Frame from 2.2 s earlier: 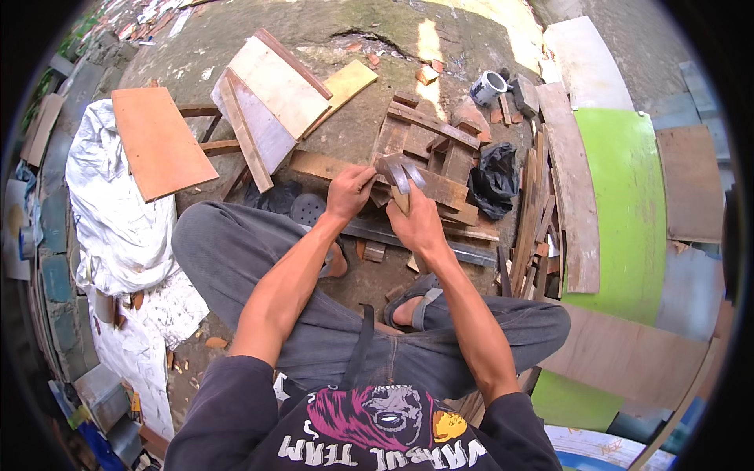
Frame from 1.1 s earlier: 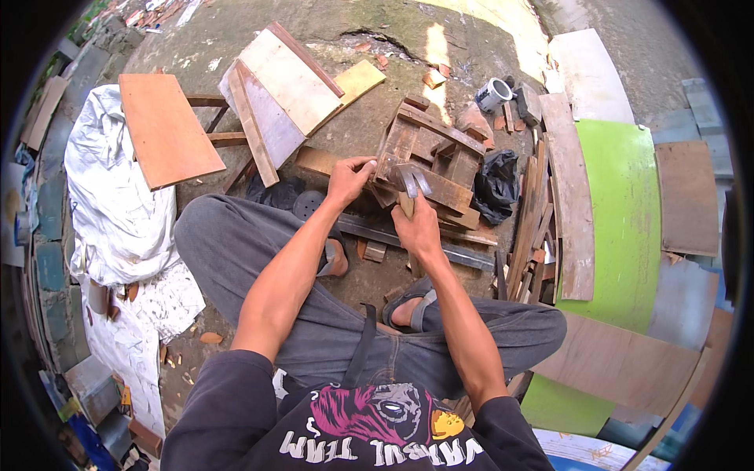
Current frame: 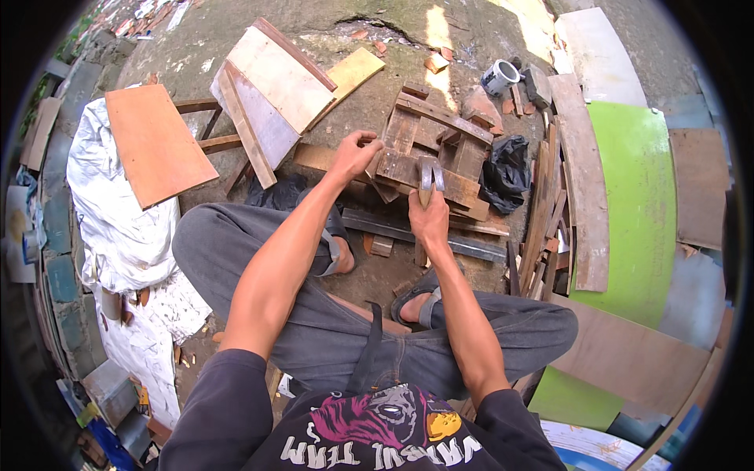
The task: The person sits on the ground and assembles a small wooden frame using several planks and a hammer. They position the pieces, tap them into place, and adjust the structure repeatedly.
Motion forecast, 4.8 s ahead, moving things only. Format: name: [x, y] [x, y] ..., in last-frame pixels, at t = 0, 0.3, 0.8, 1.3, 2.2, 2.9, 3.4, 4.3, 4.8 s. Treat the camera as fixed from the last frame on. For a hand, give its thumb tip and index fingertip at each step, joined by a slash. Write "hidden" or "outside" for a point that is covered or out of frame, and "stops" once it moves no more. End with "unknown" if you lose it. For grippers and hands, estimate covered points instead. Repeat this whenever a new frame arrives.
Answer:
claw hammer: [428, 184] [429, 186] [433, 197] [436, 201] [434, 217] [434, 217] [401, 200] [427, 201] [402, 190]
left hand: [385, 140]/[373, 137] [411, 131]/[383, 134] [410, 131]/[387, 136] stops
right hand: [414, 189]/[423, 188] [415, 194]/[426, 186] [404, 203]/[410, 199] [401, 202]/[406, 198] [399, 214]/[403, 219] [401, 212]/[401, 223] [391, 206]/[393, 214] [398, 206]/[399, 212] [392, 214]/[397, 220]

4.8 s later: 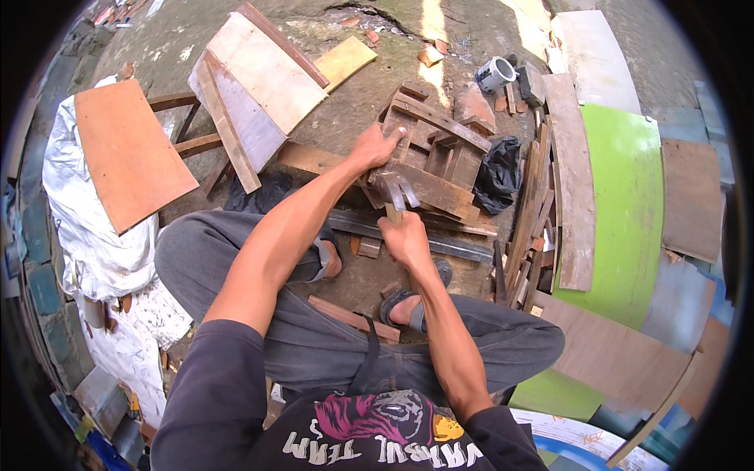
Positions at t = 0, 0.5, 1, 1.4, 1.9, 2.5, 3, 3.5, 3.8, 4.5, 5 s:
claw hammer: [395, 195] [409, 206] [404, 194] [381, 188] [384, 182] [440, 223] [468, 245] [410, 202] [406, 188] [415, 206] [396, 204]
small wooden stool frame: [431, 152] [428, 153] [426, 153] [415, 147] [414, 142] [418, 143] [413, 144] [422, 151] [426, 153] stops
left hand: [406, 128]/[381, 131] [403, 130]/[382, 131] [401, 128]/[379, 131] [393, 125]/[372, 130] [391, 122]/[371, 126] [369, 168]/[356, 157] [354, 124]/[345, 125] [400, 143]/[381, 140] [405, 144]/[388, 136] [403, 145]/[385, 135] [401, 140]/[389, 140]
right hand: [384, 221]/[389, 226] [387, 211]/[392, 210] [388, 210]/[391, 205] [375, 210]/[378, 207] [384, 213]/[383, 215] [461, 285]/[467, 280] [464, 262]/[468, 271] [395, 217]/[401, 219] [388, 201]/[395, 206] [393, 202]/[395, 209] [392, 222]/[397, 222]

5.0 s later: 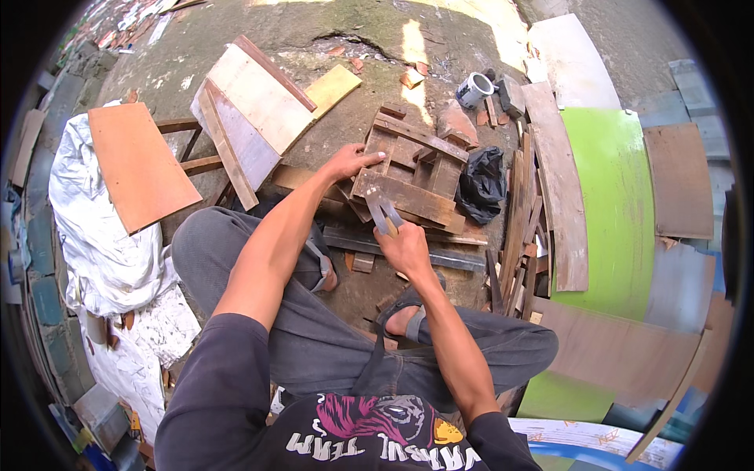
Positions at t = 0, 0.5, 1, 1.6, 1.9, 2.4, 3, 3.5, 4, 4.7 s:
claw hammer: [382, 213] [462, 276] [497, 283] stops
long wooden plank: [363, 200] [363, 200] [363, 200] [363, 200] [363, 208] [367, 206] [395, 238] [406, 240] [412, 252] [414, 250]
short wooden block: [359, 210] [359, 210] [359, 210] [359, 210] [359, 210] [354, 205] [345, 222] [352, 251] [354, 266] [344, 269]
left hand: [384, 156]/[375, 158] [383, 150]/[358, 150] [380, 156]/[353, 148] [327, 154]/[326, 161] [313, 185]/[325, 172] [337, 210]/[334, 180] [336, 227]/[312, 208] [347, 252]/[328, 234] [344, 274]/[331, 261] [370, 151]/[347, 161]
right hand: [379, 230]/[384, 230] [462, 289]/[467, 285] [461, 231]/[463, 233] [448, 184]/[446, 196] [432, 234]/[451, 205] [440, 236]/[442, 212] [444, 271]/[449, 250] [479, 269]/[484, 259] [427, 274]/[429, 247] [445, 177]/[430, 181]

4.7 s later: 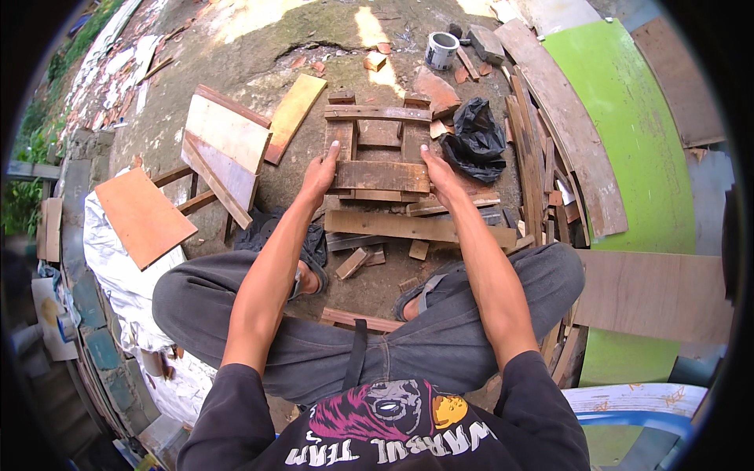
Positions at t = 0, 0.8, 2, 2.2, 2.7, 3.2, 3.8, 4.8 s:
small wooden stool frame: [377, 146] [379, 149] [358, 114] [361, 119] [358, 120] [356, 118] [358, 118] [360, 129]
left hand: [336, 144]/[328, 160] [342, 140]/[324, 168] [270, 130]/[302, 117] [296, 120]/[315, 141] [333, 123]/[307, 135] [334, 124]/[308, 139] [335, 124]/[309, 140] [335, 130]/[294, 125]
right hand: [424, 146]/[415, 155] [417, 141]/[434, 157] [447, 99]/[418, 97] [424, 120]/[414, 137] [386, 118]/[408, 124] [388, 118]/[409, 121] [391, 121]/[408, 125] [414, 120]/[435, 117]

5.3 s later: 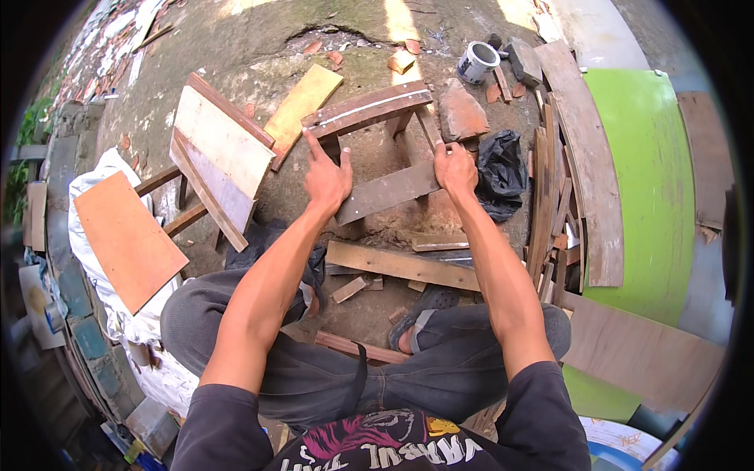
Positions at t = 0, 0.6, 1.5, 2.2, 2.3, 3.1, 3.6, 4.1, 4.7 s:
left hand: [347, 151]/[298, 132] [329, 144]/[298, 119] [344, 139]/[319, 110] [341, 139]/[316, 111] [342, 141]/[317, 114] [327, 147]/[312, 150] stops
right hand: [440, 144]/[450, 148] [432, 155]/[444, 154] [436, 158]/[447, 149] [433, 158]/[446, 150] [434, 159]/[447, 151] [434, 156]/[446, 149] [439, 162]/[448, 152] [441, 162]/[448, 150] [435, 161]/[444, 153]

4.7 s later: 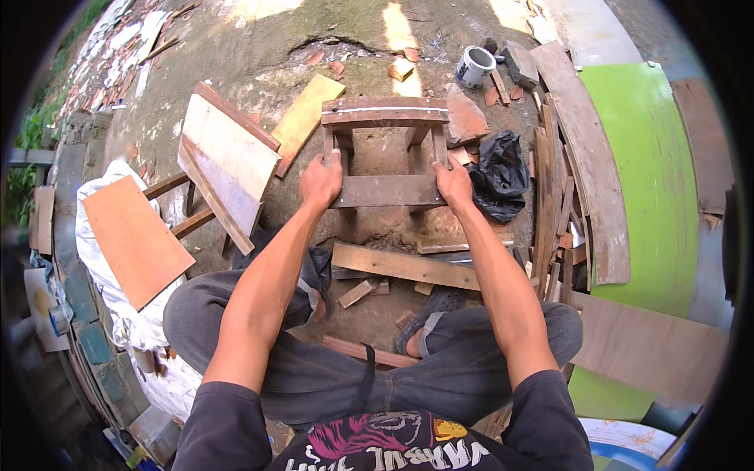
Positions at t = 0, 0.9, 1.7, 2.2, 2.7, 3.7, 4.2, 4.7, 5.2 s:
small wooden stool frame: [385, 153] [398, 154] [401, 154] [409, 152] [402, 144] [402, 178] [426, 172] [407, 149] [410, 147]
left hand: [337, 150]/[321, 156] [345, 131]/[336, 131] [345, 128]/[334, 133] [376, 138]/[370, 118] [412, 206]/[413, 160] [302, 246]/[282, 189] [358, 254]/[327, 183] [379, 268]/[357, 202] [372, 242]/[341, 165]
right hand: [438, 164]/[447, 156] [439, 182]/[445, 184] [440, 180]/[447, 183] [446, 170]/[456, 177] [517, 206]/[531, 197] [497, 212]/[466, 195] [499, 184]/[477, 177] [470, 181]/[487, 156] [470, 166]/[493, 136]

